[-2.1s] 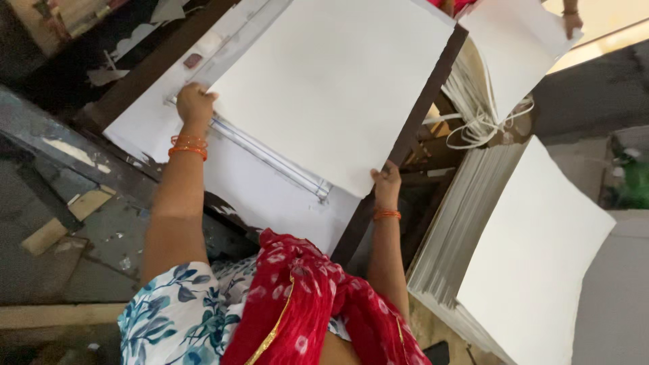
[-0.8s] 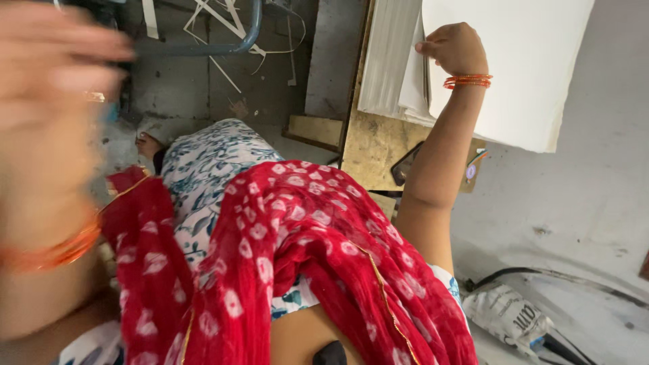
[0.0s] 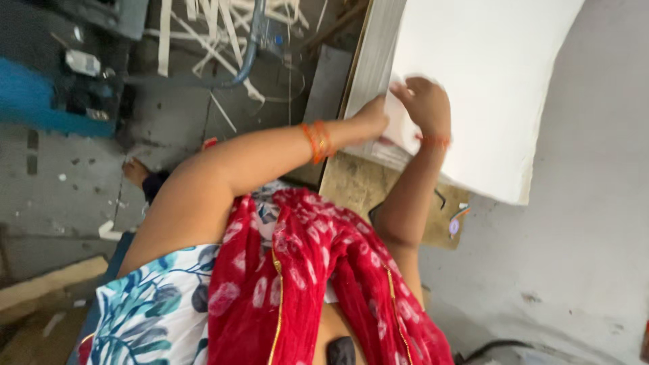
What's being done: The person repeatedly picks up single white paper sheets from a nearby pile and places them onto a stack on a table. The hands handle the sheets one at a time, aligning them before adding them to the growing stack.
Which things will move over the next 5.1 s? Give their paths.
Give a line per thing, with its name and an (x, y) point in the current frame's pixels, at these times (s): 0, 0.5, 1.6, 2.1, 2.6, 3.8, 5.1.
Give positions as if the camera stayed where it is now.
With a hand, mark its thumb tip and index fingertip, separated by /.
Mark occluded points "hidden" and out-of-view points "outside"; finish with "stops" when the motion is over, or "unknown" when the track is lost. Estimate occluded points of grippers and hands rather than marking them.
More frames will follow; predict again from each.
white paper sheet: (482, 81) (411, 46) outside hidden hidden (24, 16) hidden
white paper sheet: hidden (528, 80) (528, 80) (521, 121) (493, 112) (496, 81) outside
left hand: (390, 111)/(398, 101) (269, 89)/(278, 66) outside unknown
right hand: (393, 88)/(408, 91) (427, 185)/(433, 176) (358, 76)/(359, 64) (436, 129)/(452, 128) (415, 113)/(422, 114) (390, 88)/(404, 86) (298, 54)/(290, 48)

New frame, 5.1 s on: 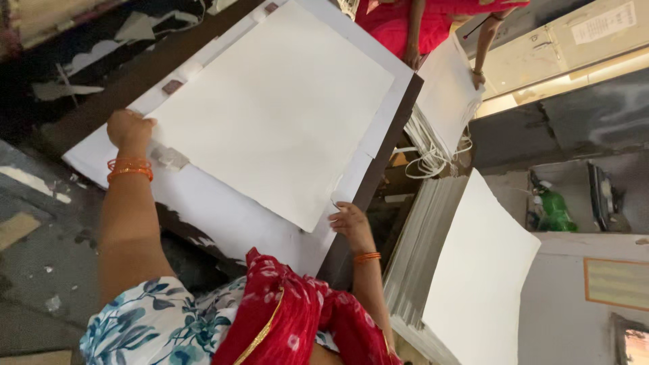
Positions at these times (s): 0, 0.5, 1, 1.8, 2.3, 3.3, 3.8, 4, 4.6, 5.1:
white paper sheet: (279, 112) hidden hidden hidden (253, 134) hidden hidden hidden hidden hidden
white paper sheet: (479, 274) (510, 291) (491, 300) (481, 277) (464, 247) (283, 114) (250, 155) stops
white paper sheet: hidden hidden hidden hidden hidden (481, 279) (501, 276) (490, 300) (469, 291) (476, 280)
right hand: (344, 209)/(338, 204) (435, 289)/(455, 302) (422, 278)/(432, 284) (395, 246)/(408, 251) outside (317, 222)/(319, 214) (423, 287)/(446, 297) (423, 292)/(441, 299) (408, 273)/(420, 275) (408, 258)/(422, 258)

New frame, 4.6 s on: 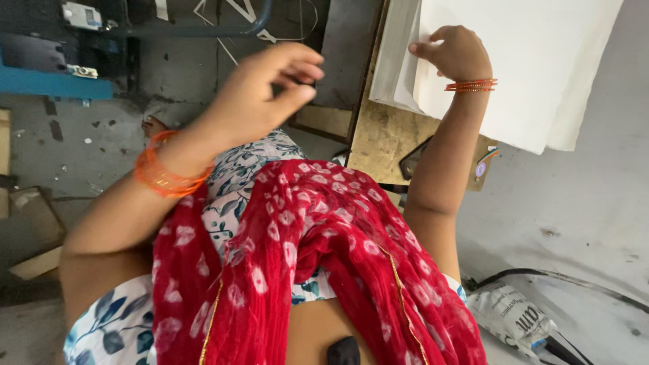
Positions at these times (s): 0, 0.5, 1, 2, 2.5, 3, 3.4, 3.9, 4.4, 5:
white paper sheet: (502, 56) (512, 40) (540, 16) outside outside outside outside outside outside hidden
white paper sheet: hidden hidden hidden (577, 4) (593, 19) (560, 60) (535, 62) (526, 34) outside outside
left hand: (297, 96)/(303, 66) (405, 74)/(403, 43) (363, 18)/outside outside unknown
right hand: (411, 49)/(432, 43) (405, 27)/(429, 17) (409, 99)/(430, 79) outside (446, 62)/(475, 62) (449, 62)/(468, 61) (419, 43)/(438, 45) (402, 13)/(424, 18) (377, 89)/(397, 73) (432, 75)/(434, 52)

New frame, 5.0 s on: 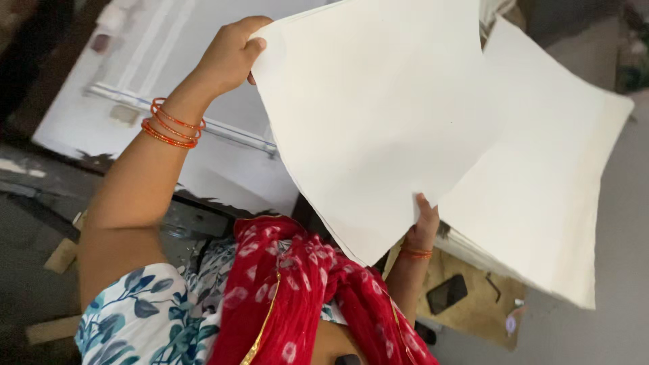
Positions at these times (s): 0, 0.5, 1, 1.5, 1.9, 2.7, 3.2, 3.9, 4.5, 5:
white paper sheet: (375, 117) (268, 30) (173, 43) hidden hidden hidden hidden hidden hidden hidden
white paper sheet: (542, 172) (542, 172) (542, 172) (520, 191) (495, 175) (463, 140) (478, 123) (497, 167) (508, 171) (445, 156)
left hand: (257, 41)/(270, 34) (136, 72)/(123, 69) (50, 57)/outside unknown
right hand: (422, 195)/(424, 181) (339, 82)/(344, 75) (434, 155)/(454, 146) (436, 191)/(448, 196) (404, 185)/(422, 169) (395, 175)/(402, 164) (472, 185)/(467, 193) (457, 212)/(457, 218) (363, 216)/(374, 202) (400, 191)/(422, 177)

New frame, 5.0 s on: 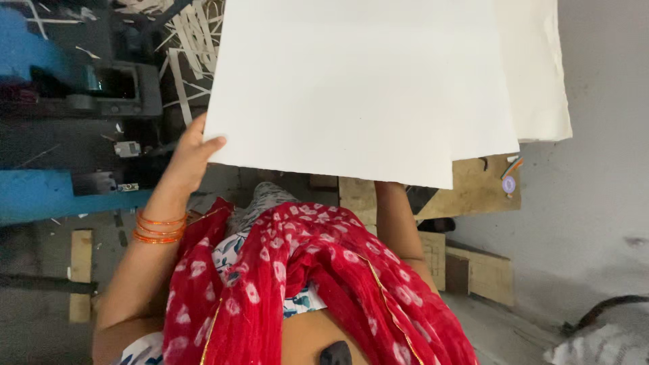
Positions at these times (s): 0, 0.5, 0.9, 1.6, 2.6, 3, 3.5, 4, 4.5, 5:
white paper sheet: (340, 81) (326, 54) (264, 29) outside (109, 56) (109, 56) (109, 56) (109, 56) (109, 56) hidden
white paper sheet: (482, 76) (482, 76) (482, 76) (482, 76) (477, 58) (427, 45) (438, 54) (412, 43) (418, 60) (410, 60)
left hand: (230, 144)/(228, 116) (231, 96)/(233, 57) (120, 15)/outside (13, 117)/outside (99, 109)/(67, 83) (208, 145)/(200, 116) (340, 111)/(346, 102) (319, 116)/(301, 87) (329, 124)/(329, 111) (330, 117)/(332, 99)
right hand: (354, 129)/(370, 104) (469, 129)/(444, 107) (393, 105)/(409, 74) (241, 85)/(242, 60) (434, 74)/(434, 81) (366, 74)/(387, 68) (370, 52)/(384, 58) (392, 76)/(415, 53) (398, 83)/(422, 56) (418, 84)/(434, 72)

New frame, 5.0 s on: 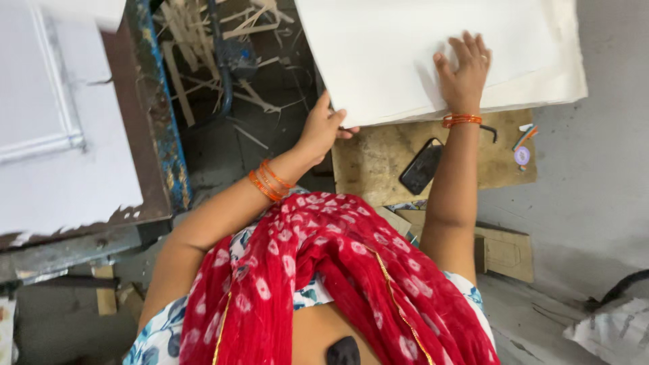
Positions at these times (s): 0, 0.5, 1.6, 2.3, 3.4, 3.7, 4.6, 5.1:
white paper sheet: (426, 46) (385, 56) (432, 31) (421, 12) (441, 7) (439, 10) (432, 19) (436, 23)
left hand: (345, 109)/(345, 89) (285, 133)/(283, 104) (337, 92)/(326, 60) (337, 111)/(332, 91) (341, 139)/(343, 128) (351, 131)/(353, 122) (361, 102)/(355, 82) (360, 91)/(355, 79)
right hand: (438, 56)/(456, 39) (484, 58)/(516, 57) (487, 66)/(533, 44) (437, 97)/(459, 71) (371, 54)/(392, 46) (371, 63)/(400, 59) (364, 65)/(382, 58) (371, 60)/(380, 58)

